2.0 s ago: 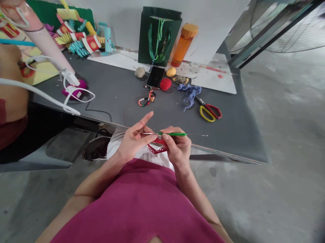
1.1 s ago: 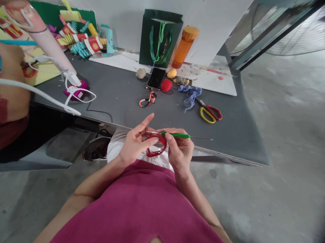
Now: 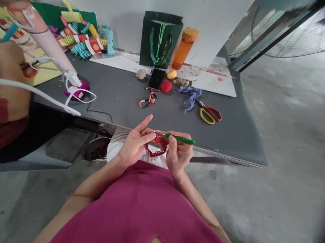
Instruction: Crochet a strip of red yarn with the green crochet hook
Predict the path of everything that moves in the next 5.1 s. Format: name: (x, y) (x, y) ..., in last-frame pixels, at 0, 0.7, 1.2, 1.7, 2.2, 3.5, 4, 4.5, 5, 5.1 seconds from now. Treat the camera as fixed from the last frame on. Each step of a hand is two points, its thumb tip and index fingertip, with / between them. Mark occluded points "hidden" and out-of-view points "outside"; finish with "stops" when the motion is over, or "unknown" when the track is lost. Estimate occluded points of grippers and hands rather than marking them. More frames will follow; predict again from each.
green crochet hook: (180, 138) (177, 138) (183, 138) (178, 136) (181, 139) (177, 140) (185, 138) (178, 136) (170, 144) (176, 140)
left hand: (157, 134)/(154, 116) (158, 136)/(156, 120) (156, 136)/(156, 121) (159, 138)/(160, 126) (158, 137)/(149, 111) (157, 135)/(153, 118) (155, 135)/(155, 121) stops
right hand: (168, 135)/(167, 134) (165, 136)/(164, 135) (171, 136)/(171, 135) (167, 135)/(166, 136) (170, 136)/(169, 137) (164, 138)/(163, 135) (176, 135)/(173, 134) (167, 135)/(165, 134) (160, 140)/(158, 138) (164, 137)/(163, 136)

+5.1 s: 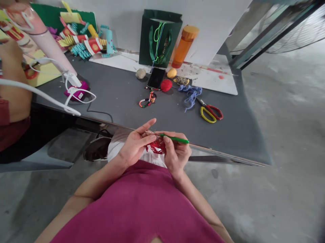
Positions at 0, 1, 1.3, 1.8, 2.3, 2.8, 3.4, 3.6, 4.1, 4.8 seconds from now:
green crochet hook: (175, 139) (174, 134) (176, 134) (177, 139) (175, 138) (181, 132) (179, 132) (177, 138) (182, 134) (190, 139)
red crocheted yarn strip: (156, 146) (157, 149) (159, 148) (158, 148) (158, 148) (162, 146) stops
left hand: (157, 136)/(155, 121) (161, 141)/(162, 125) (159, 138)/(159, 124) (159, 138)/(160, 124) (158, 138)/(156, 118) (159, 144)/(159, 121) (159, 141)/(157, 120) (160, 141)/(155, 117) (160, 140)/(156, 116) (158, 140)/(157, 118)
right hand: (164, 136)/(162, 135) (169, 134)/(167, 134) (169, 132)/(168, 133) (167, 136)/(166, 135) (166, 136)/(164, 135) (174, 130)/(171, 130) (168, 131)/(168, 130) (165, 135)/(165, 133) (174, 131)/(171, 134) (177, 138)/(175, 139)

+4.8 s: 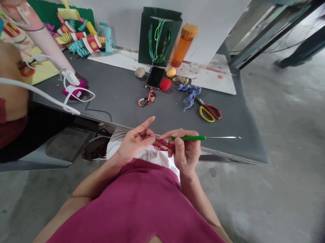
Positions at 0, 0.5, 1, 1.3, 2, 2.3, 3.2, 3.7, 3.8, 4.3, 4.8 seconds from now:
green crochet hook: (189, 138) (170, 147) (184, 137) (181, 130) (171, 142) (183, 135) (175, 137) (174, 138) (177, 138) (183, 132) (173, 133)
red crocheted yarn strip: (162, 144) (156, 147) (160, 144) (160, 144) (157, 149) (158, 144) (156, 150) (158, 146) (158, 145) (157, 148) (155, 146)
left hand: (157, 139)/(156, 117) (155, 135)/(150, 113) (155, 135)/(156, 122) (156, 138)/(158, 123) (158, 137)/(157, 121) (155, 136)/(156, 123) (157, 136)/(155, 119) (158, 136)/(156, 120) (157, 137)/(156, 119) (154, 144)/(161, 129) (161, 143)/(159, 122)
right hand: (176, 137)/(175, 138) (158, 141)/(154, 138) (172, 134)/(171, 134) (174, 129)/(171, 131) (160, 138)/(160, 136) (174, 134)/(172, 134) (165, 135)/(163, 135) (164, 135)/(163, 135) (166, 134)/(166, 134) (175, 130)/(172, 132) (166, 132)/(165, 132)

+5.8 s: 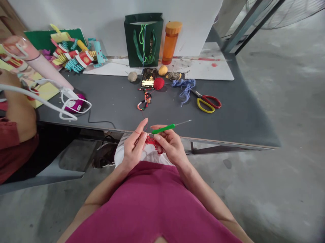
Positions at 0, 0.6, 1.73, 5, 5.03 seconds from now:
green crochet hook: (164, 129) (135, 117) (135, 113) (159, 112) (159, 112)
red crocheted yarn strip: (154, 144) (148, 135) (157, 123) (164, 121) (164, 121)
left hand: (146, 132)/(148, 120) (121, 126)/(117, 113) (126, 117)/(124, 110) (145, 109)/(148, 107) (144, 109)/(148, 108)
right hand: (153, 135)/(150, 131) (166, 136)/(165, 134) (186, 119)/(185, 118) (137, 136)/(138, 136) (139, 139)/(140, 140)

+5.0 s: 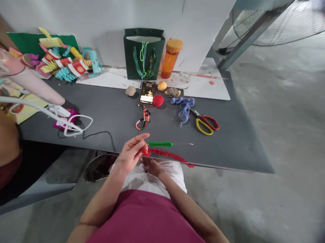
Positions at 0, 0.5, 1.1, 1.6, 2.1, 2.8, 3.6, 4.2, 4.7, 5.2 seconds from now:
green crochet hook: (160, 144) (167, 161) (174, 161) (174, 158) (173, 158) (177, 158) (174, 171) (178, 160) stops
red crocheted yarn strip: (167, 155) (150, 173) (157, 172) (158, 169) (158, 168) (161, 168) stops
left hand: (145, 140)/(148, 135) (148, 160)/(147, 142) (156, 169)/(152, 142) (155, 167)/(150, 141) (154, 164)/(148, 138) (156, 165)/(148, 137) (160, 166)/(150, 138) (158, 164)/(150, 139) (158, 164)/(153, 142) (158, 165)/(153, 143)
right hand: (136, 160)/(137, 161) (161, 169)/(151, 156) (162, 164)/(158, 160) (164, 159)/(161, 157) (163, 160)/(159, 157) (167, 159)/(163, 156) (162, 164)/(161, 163) (169, 161)/(167, 159) stops

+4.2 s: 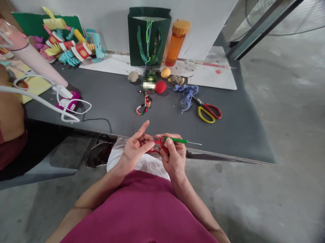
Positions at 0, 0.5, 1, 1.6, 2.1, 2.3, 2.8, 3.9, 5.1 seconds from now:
left hand: (155, 142)/(149, 121) (155, 142)/(152, 124) (155, 143)/(152, 125) (155, 143)/(152, 124) (155, 143)/(153, 126) stops

